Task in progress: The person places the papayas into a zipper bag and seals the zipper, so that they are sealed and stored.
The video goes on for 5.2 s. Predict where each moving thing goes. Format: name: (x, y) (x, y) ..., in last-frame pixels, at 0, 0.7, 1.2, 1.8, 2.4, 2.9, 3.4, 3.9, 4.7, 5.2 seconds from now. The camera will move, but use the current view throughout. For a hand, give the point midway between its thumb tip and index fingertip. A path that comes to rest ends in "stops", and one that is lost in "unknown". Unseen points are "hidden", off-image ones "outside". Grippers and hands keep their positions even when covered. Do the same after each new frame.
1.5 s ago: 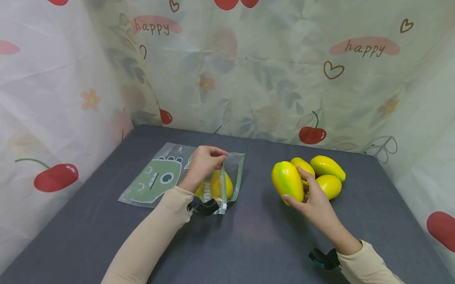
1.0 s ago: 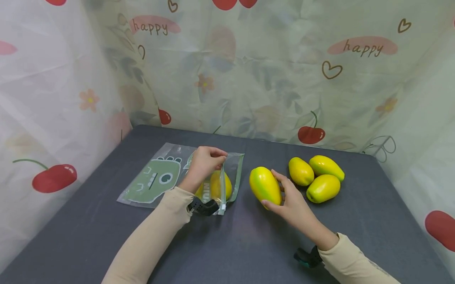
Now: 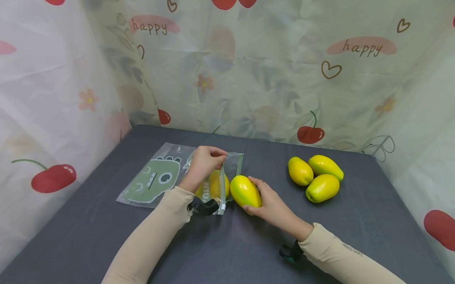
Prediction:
yellow-green papaya: (245, 193) (238, 189) (234, 187) (229, 186) (224, 187) (218, 189) (215, 190) stops
yellow-green papaya: (219, 185) (212, 183) (207, 181) (205, 179) (201, 178) (186, 172) stops
yellow-green papaya: (198, 191) (179, 183) (176, 183) (174, 184) (171, 185) stops
right hand: (245, 189) (238, 186) (238, 185) (238, 183) (235, 180) (232, 186) (231, 192) (231, 196) stops

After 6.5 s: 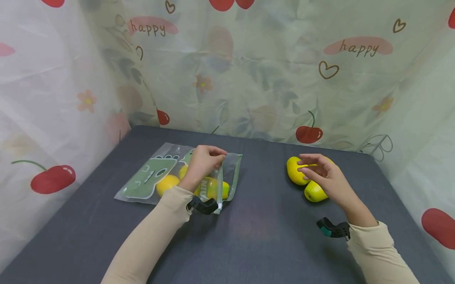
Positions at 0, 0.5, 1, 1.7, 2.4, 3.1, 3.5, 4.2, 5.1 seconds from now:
yellow-green papaya: (316, 191) (316, 191) (316, 191) (316, 191) (317, 187) (318, 187) (318, 190) (319, 201) (320, 193)
right hand: (298, 163) (326, 165) (331, 173) (330, 177) (324, 179) (323, 179) (324, 182) (322, 191) (321, 185)

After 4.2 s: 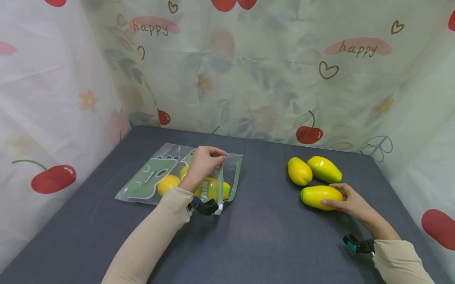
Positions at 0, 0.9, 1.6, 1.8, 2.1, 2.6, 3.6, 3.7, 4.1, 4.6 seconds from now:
yellow-green papaya: (321, 197) (322, 190) (312, 178) (309, 175) (298, 174) (277, 177) (247, 190) (246, 189) (238, 189) (227, 191)
right hand: (323, 190) (322, 183) (313, 172) (310, 170) (300, 168) (277, 173) (248, 184) (248, 184) (242, 184) (236, 186)

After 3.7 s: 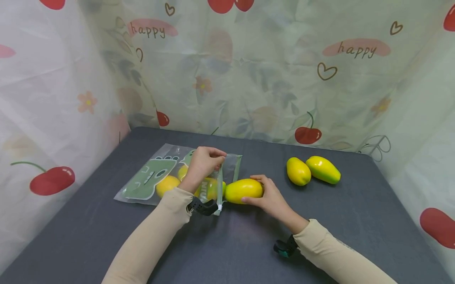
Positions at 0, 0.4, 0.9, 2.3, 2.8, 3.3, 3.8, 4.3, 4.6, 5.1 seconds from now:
yellow-green papaya: (244, 191) (235, 190) (225, 193) (215, 193) stops
right hand: (245, 185) (240, 185) (234, 188) (229, 193) (227, 195) (227, 195) (238, 182) (263, 163) (283, 155) (299, 155)

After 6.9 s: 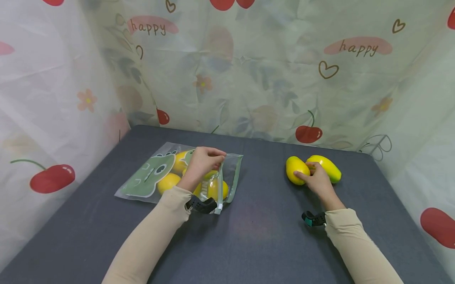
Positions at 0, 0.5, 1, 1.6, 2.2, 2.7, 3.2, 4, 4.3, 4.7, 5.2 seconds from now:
yellow-green papaya: (298, 170) (296, 172) (294, 164) (285, 160) (269, 167) (255, 179) (245, 188) (238, 187) (234, 185) (229, 182) (226, 180)
right hand: (298, 166) (296, 167) (295, 161) (287, 157) (272, 164) (257, 176) (247, 184) (241, 182) (239, 182) (236, 180) (235, 181)

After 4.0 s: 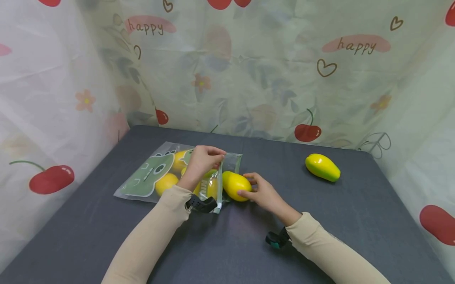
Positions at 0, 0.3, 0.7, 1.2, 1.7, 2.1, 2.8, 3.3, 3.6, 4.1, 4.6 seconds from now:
yellow-green papaya: (237, 186) (232, 184) (227, 181) (224, 180) (220, 179) stops
right hand: (240, 181) (238, 181) (235, 179) (234, 180) (230, 183) (228, 184) (229, 184) (246, 170) (260, 159) (288, 147) (313, 142)

